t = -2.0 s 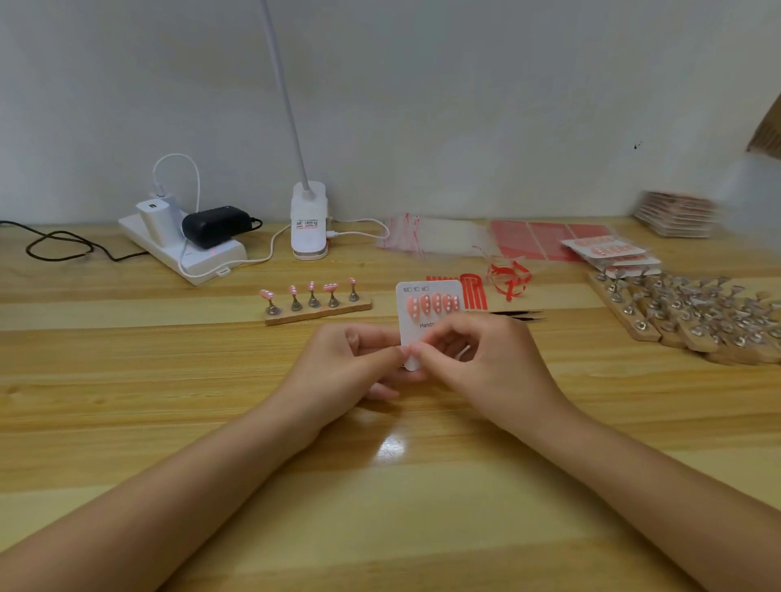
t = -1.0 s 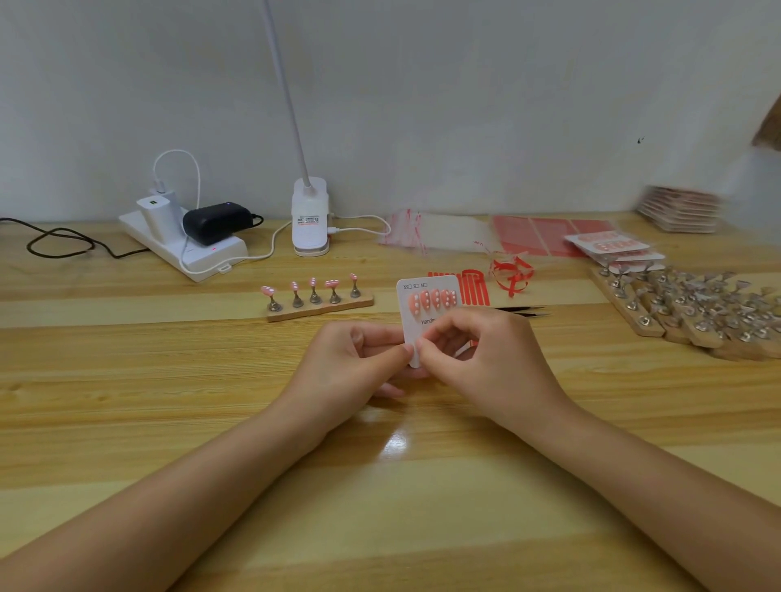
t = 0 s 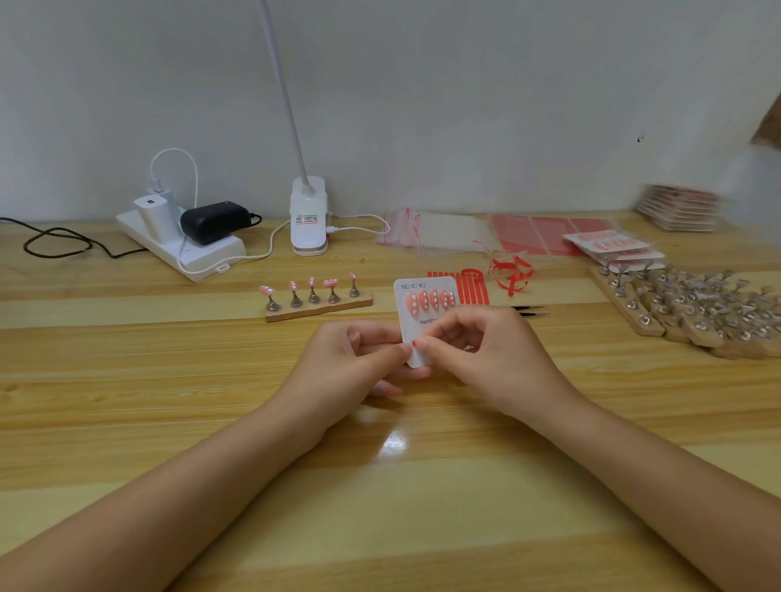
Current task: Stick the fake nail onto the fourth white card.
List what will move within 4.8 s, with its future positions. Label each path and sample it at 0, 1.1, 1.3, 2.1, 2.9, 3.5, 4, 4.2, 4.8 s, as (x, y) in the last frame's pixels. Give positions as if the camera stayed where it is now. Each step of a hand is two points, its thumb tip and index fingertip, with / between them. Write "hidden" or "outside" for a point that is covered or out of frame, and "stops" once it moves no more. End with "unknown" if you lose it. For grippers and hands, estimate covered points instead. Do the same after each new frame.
red tape backing strip: (416, 344) (415, 345) (418, 341) (428, 326) hidden hidden hidden hidden (420, 340)
left hand: (414, 348)/(436, 337) (410, 351)/(434, 340) (412, 350)/(436, 353) (392, 318)/(389, 287) (429, 342)/(423, 347) (424, 349)/(427, 346) (421, 349)/(421, 348) (422, 351)/(419, 354) (414, 340)/(421, 339)
right hand: (410, 340)/(414, 345) (410, 341)/(414, 344) (400, 347)/(415, 344) (456, 324)/(453, 332) (427, 342)/(423, 350) stops

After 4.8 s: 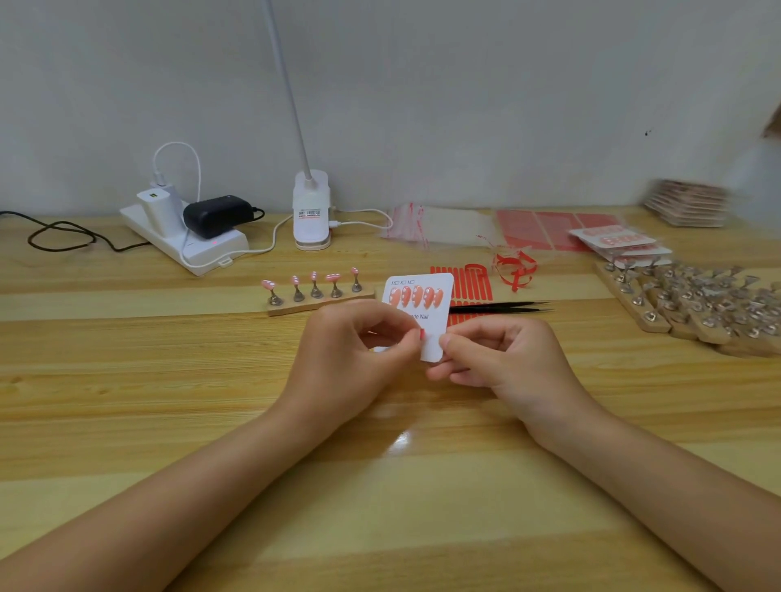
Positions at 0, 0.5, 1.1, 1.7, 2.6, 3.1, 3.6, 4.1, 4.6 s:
white nail display card: (414, 316) (415, 312) (418, 296) (420, 309) (430, 345) (453, 356) (453, 351) (446, 353) (446, 353)
red tape backing strip: (422, 334) (425, 331) (429, 327) (433, 342) (371, 252) (532, 260) (517, 252) hidden hidden
left hand: (416, 335)/(423, 334) (422, 341)/(432, 343) (434, 342)/(440, 337) (422, 347)/(430, 341) (378, 231)/(380, 229) (527, 240)/(536, 245) (519, 232)/(524, 237) (551, 218)/(542, 187) (311, 261)/(310, 230)
right hand: (433, 338)/(430, 344) (428, 330)/(418, 336) (429, 328)/(425, 338) (426, 341)/(420, 346) (464, 355)/(428, 351) (483, 347)/(471, 353) (470, 332)/(515, 369) (510, 271)/(515, 303) (449, 265)/(438, 263)

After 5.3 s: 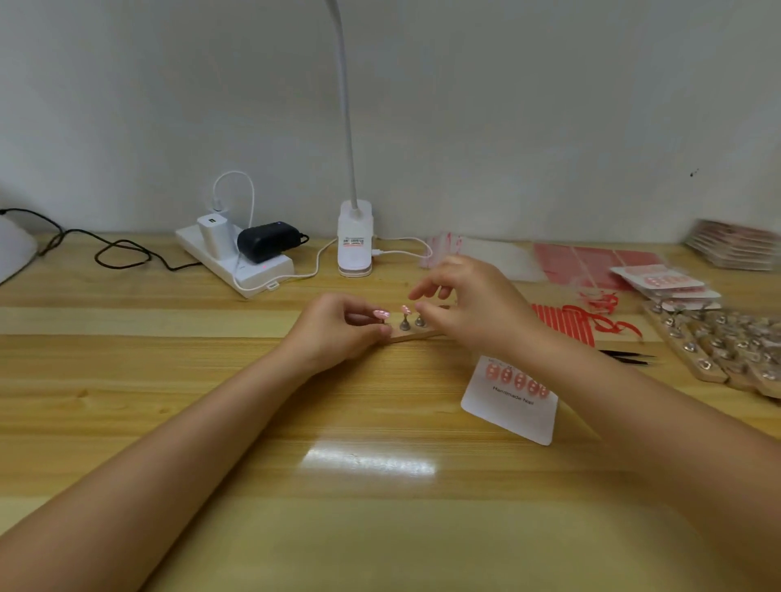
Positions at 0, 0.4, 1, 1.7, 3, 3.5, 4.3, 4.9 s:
white nail display card: (511, 397) (511, 397) (511, 397) (489, 380) (483, 368) stops
pink fake nail: (381, 314) (387, 318) (425, 266) (493, 391) (458, 370) (458, 370) (459, 373) (461, 378)
pink fake nail: (404, 309) (404, 309) (404, 309) (404, 309) (404, 309) (411, 311) (485, 369) (477, 383)
left hand: (394, 327)/(396, 313) (397, 328)/(392, 330) (400, 338)/(388, 324) (469, 446)/(489, 417) (425, 323)/(416, 321) (421, 319)/(416, 321) (461, 378)/(468, 358) (477, 388)/(477, 367)
right hand: (410, 299)/(403, 295) (384, 309)/(388, 307) (424, 247)/(412, 257) (496, 395)/(491, 395) (432, 341)/(450, 343) (404, 299)/(401, 304) (484, 373)/(479, 371) (479, 391)/(482, 393)

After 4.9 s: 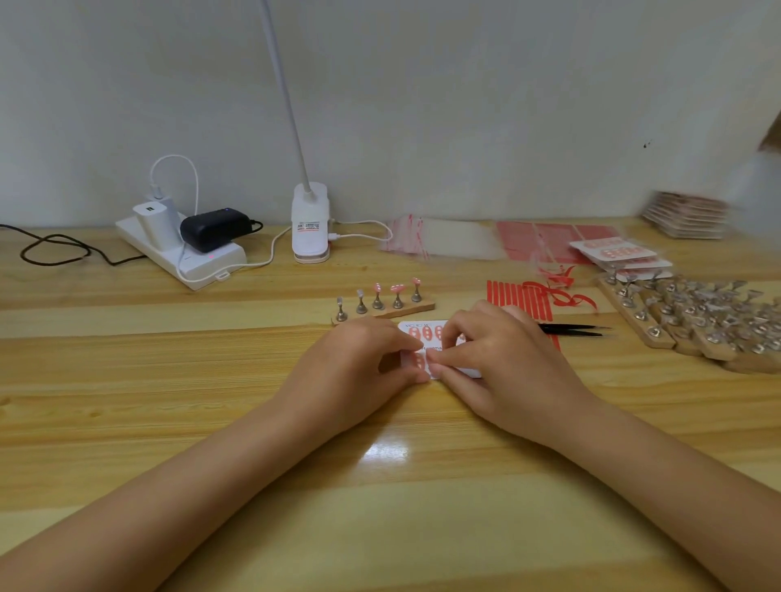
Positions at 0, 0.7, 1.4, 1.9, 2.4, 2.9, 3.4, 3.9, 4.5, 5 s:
pink fake nail: (377, 287) (377, 287) (380, 276) (451, 329) (444, 359) stops
pink fake nail: (397, 287) (397, 287) (397, 287) (397, 287) (397, 287) (397, 287) (397, 287) (393, 289) (397, 270) (463, 334)
left hand: (429, 368)/(429, 347) (394, 307)/(380, 279) (392, 300)/(379, 306) (407, 313)/(411, 291) (442, 373)/(451, 350) (445, 368)/(445, 340) (413, 300)/(387, 297) (401, 301)/(397, 298) (402, 302)/(397, 299) (412, 304)/(420, 283)
right hand: (431, 371)/(436, 373) (417, 349)/(411, 339) (376, 260)/(374, 271) (451, 330)/(443, 328) (448, 372)/(441, 362) (444, 358)/(453, 377) (416, 322)/(423, 322) (391, 287)/(383, 274) (395, 249)/(393, 262) (463, 335)/(460, 333)

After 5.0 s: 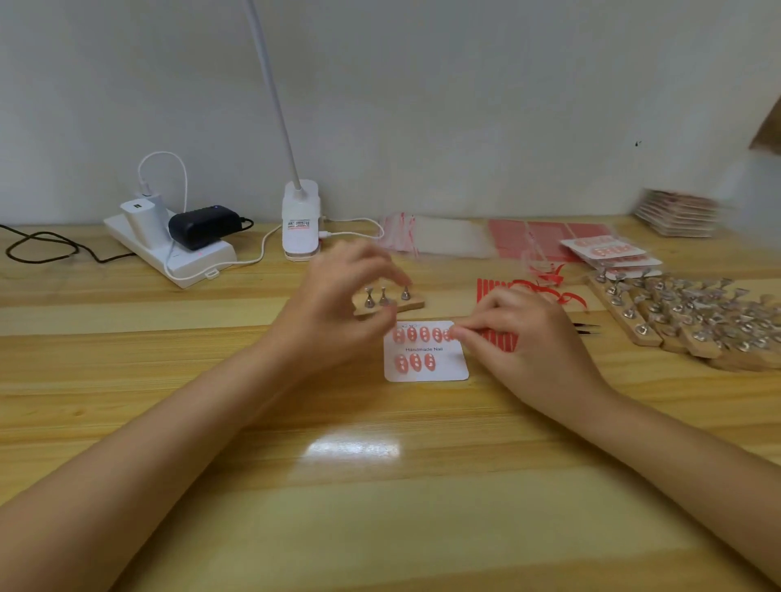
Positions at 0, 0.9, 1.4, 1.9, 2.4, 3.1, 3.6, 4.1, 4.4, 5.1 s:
pink fake nail: (451, 332) (438, 360) (441, 363) (441, 363) (441, 363) (439, 363) (440, 362) (442, 362) (443, 362) (448, 368)
pink fake nail: (405, 279) (405, 279) (405, 279) (405, 276) (456, 298) (447, 361) (451, 361) (454, 364) (452, 363) (458, 369)
left hand: (399, 302)/(408, 281) (440, 352)/(440, 324) (415, 293)/(393, 287) (419, 290)/(403, 287) (412, 286)/(408, 251) (443, 374)/(447, 351) (447, 373)/(450, 340) (447, 357)/(447, 336) (436, 326)/(444, 315) (396, 296)/(416, 272)
right hand: (450, 333)/(448, 331) (435, 363)/(434, 366) (412, 272)/(404, 262) (401, 269)/(398, 279) (455, 294)/(447, 296) (451, 371)/(455, 372) (440, 355)/(445, 358) (410, 252)/(419, 243) (434, 224)/(434, 243) (449, 236)/(441, 238)

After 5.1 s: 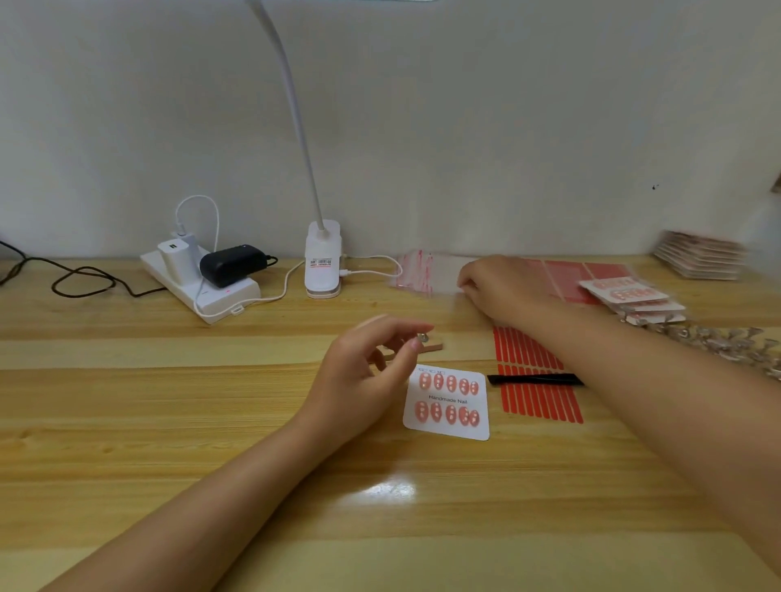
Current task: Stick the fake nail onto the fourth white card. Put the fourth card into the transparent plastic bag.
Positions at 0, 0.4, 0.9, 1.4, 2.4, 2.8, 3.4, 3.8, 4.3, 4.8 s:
white nail display card: (447, 402) (447, 402) (447, 402) (447, 402) (447, 402) (447, 402) (456, 396) (526, 321) (469, 340) (472, 352)
transparent plastic bag: (449, 273) (455, 270) (449, 273) (479, 245) (442, 334) (416, 369) (362, 418) (382, 416) (403, 413) (441, 380)
left hand: (416, 344)/(435, 321) (408, 330)/(426, 306) (421, 280)/(433, 260) (442, 241)/(440, 246) (456, 327)/(414, 243) (396, 385)/(394, 375) (413, 416)/(376, 401) (435, 413)/(400, 402) (454, 420)/(430, 401) (448, 341)/(457, 363)
right hand: (467, 278)/(458, 278) (456, 244)/(456, 245) (473, 291)/(457, 295) (468, 287)/(451, 266) (467, 326)/(463, 330) (444, 353)/(428, 365) (444, 412)/(444, 383) (535, 299)/(515, 307) (470, 333)/(451, 315) (467, 340)/(454, 329)

